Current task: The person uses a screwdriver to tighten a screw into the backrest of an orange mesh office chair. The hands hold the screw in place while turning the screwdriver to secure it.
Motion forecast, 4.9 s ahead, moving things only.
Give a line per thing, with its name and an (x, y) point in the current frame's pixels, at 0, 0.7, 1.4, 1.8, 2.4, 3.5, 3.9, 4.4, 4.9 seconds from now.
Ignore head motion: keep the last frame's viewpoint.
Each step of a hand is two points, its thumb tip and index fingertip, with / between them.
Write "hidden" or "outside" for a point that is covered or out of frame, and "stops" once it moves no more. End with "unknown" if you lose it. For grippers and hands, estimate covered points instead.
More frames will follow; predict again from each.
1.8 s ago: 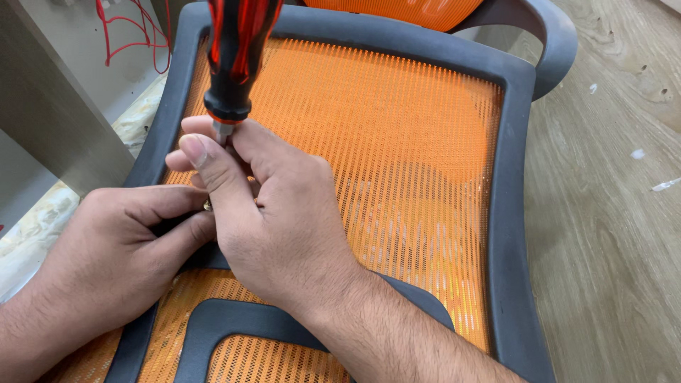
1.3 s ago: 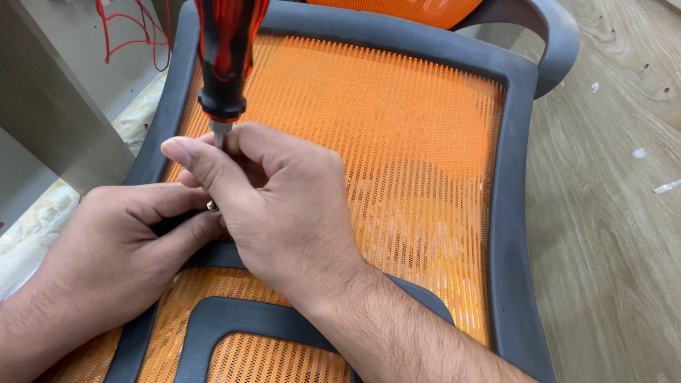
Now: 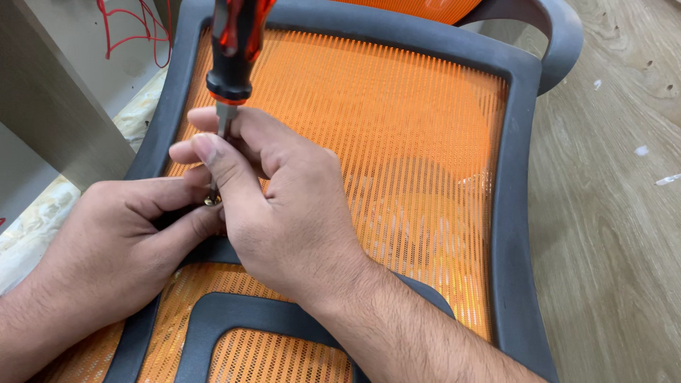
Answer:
red and black screwdriver: (230, 85) (218, 83) (225, 93) (220, 91) (227, 98) (243, 77) (235, 77) (239, 86) (242, 95)
left hand: (219, 212)/(232, 196) (218, 215)/(228, 202) (220, 217)/(226, 212) (220, 220)/(221, 216) (222, 222)/(229, 212) (221, 221)/(223, 215) (213, 219)/(223, 212) (212, 217)/(226, 204) (223, 221)/(230, 212)
right hand: (206, 142)/(193, 121) (204, 138)/(193, 132) (207, 151)/(217, 160) (204, 154)/(213, 157) (199, 141)/(200, 151) (212, 104)/(204, 118) (195, 115)/(191, 135) (206, 123)/(191, 127) (205, 133)/(213, 156)

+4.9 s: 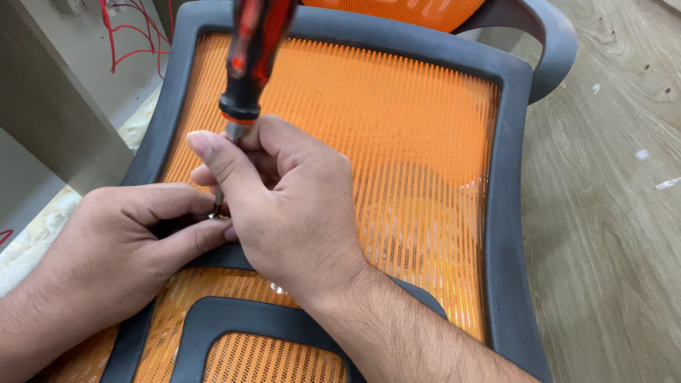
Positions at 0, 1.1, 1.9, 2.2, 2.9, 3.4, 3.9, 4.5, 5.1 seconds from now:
red and black screwdriver: (240, 105) (233, 101) (240, 114) (243, 109) (237, 107) (236, 104) (216, 103) (229, 100) (235, 97)
left hand: (223, 228)/(231, 219) (226, 228)/(232, 218) (223, 232)/(227, 222) (224, 231)/(235, 211) (220, 233)/(225, 201) (222, 233)/(225, 188) (219, 234)/(224, 211) (213, 230)/(219, 209) (215, 233)/(210, 216)
right hand: (204, 142)/(212, 165) (200, 134)/(207, 152) (204, 145)/(204, 160) (217, 133)/(198, 133) (208, 144)/(205, 142) (208, 149)/(213, 155) (205, 155)/(206, 150) (210, 149)/(221, 152) (215, 133)/(206, 145)

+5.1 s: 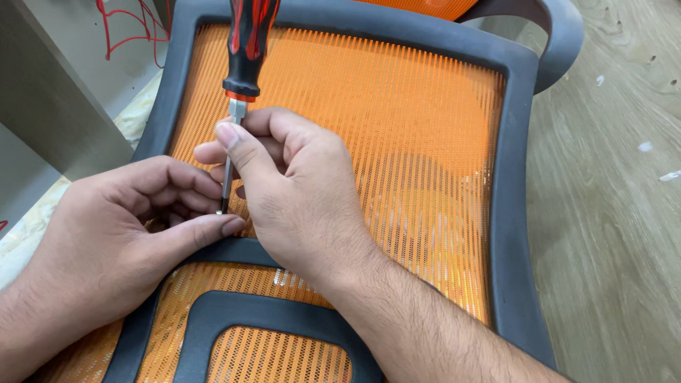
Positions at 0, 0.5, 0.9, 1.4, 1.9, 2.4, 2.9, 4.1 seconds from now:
red and black screwdriver: (242, 85) (241, 95) (239, 101) (242, 97) (239, 99) (244, 104) (248, 94) (234, 100)
left hand: (220, 223)/(214, 206) (228, 229)/(221, 206) (224, 225)/(230, 202) (224, 226)/(221, 207) (224, 225)/(230, 199) (224, 223)/(229, 202) (221, 227)/(216, 208) (225, 223)/(226, 204)
right hand: (222, 121)/(213, 134) (222, 135)/(223, 153) (215, 141)/(226, 158) (213, 129)/(210, 140) (210, 129)/(213, 145) (215, 140)/(224, 154) (225, 125)/(216, 136) (214, 137)/(222, 155)

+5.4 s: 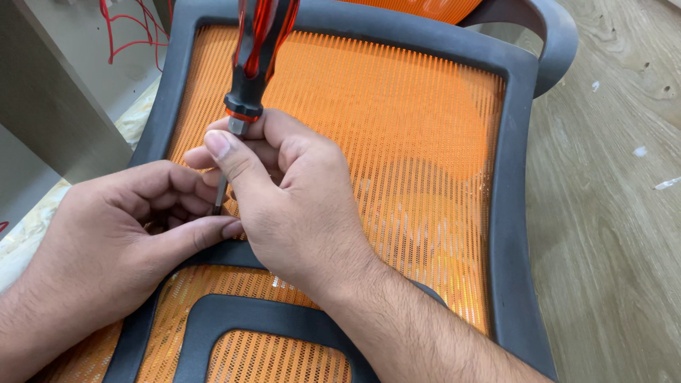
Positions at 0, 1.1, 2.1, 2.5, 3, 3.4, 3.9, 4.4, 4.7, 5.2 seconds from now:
right hand: (213, 128)/(212, 141) (212, 123)/(211, 134) (216, 144)/(234, 163) (219, 150)/(231, 162) (219, 133)/(212, 137) (215, 134)/(207, 144) (209, 143)/(229, 163) (215, 133)/(214, 143) (212, 136)/(213, 154) (209, 140)/(212, 151)

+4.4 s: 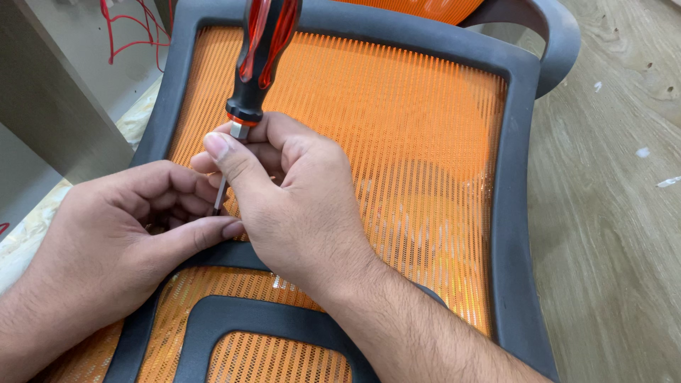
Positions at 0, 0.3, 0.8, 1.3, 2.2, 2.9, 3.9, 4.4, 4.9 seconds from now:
red and black screwdriver: (245, 110) (247, 113) (241, 113) (242, 115) (275, 99) (275, 89) (284, 90) (265, 93) (244, 94)
small metal screw: hidden hidden hidden hidden (210, 209) (212, 197) (219, 197) (218, 211) (222, 215)
left hand: (221, 230)/(215, 209) (222, 226)/(222, 206) (222, 222)/(224, 205) (219, 223)/(220, 204) (213, 224)/(217, 184) (207, 210)/(207, 180) (210, 211)/(211, 188) (217, 226)/(213, 205) (215, 226)/(216, 203)
right hand: (215, 135)/(214, 144) (213, 137)/(214, 155) (209, 141)/(213, 152) (212, 152)/(230, 156) (233, 133)/(242, 125) (243, 131)/(238, 121) (248, 121)/(237, 119) (229, 133)/(230, 130) (216, 143)/(215, 137)

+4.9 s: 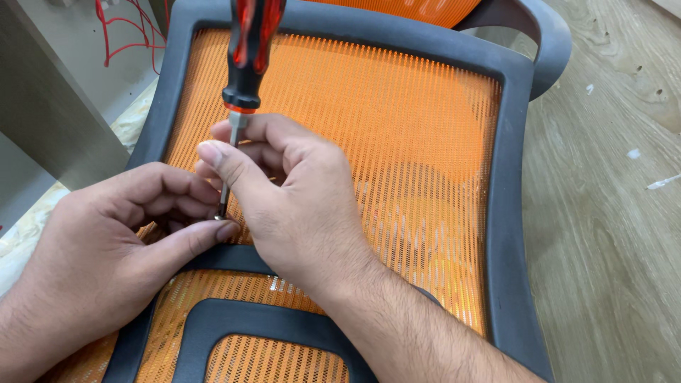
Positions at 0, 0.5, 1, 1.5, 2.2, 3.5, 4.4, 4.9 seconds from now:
red and black screwdriver: (242, 97) (239, 96) (250, 104) (242, 102) (242, 102) (515, 143) (535, 144) (510, 141)
small metal screw: (219, 218) (217, 219) (215, 219) (210, 218) (209, 218) (425, 229) (426, 263) (425, 263)
left hand: (212, 229)/(213, 206) (214, 228)/(213, 212) (215, 230)/(215, 211) (215, 231)/(210, 215) (217, 232)/(205, 213) (432, 247)/(435, 222) (428, 283)/(419, 239) (422, 284)/(416, 249)
right hand: (213, 146)/(212, 140) (214, 137)/(205, 137) (219, 148)/(234, 170) (211, 123)/(204, 129) (215, 138)/(209, 131) (463, 161)/(450, 175) (485, 175)/(467, 183) (460, 181)/(450, 188)

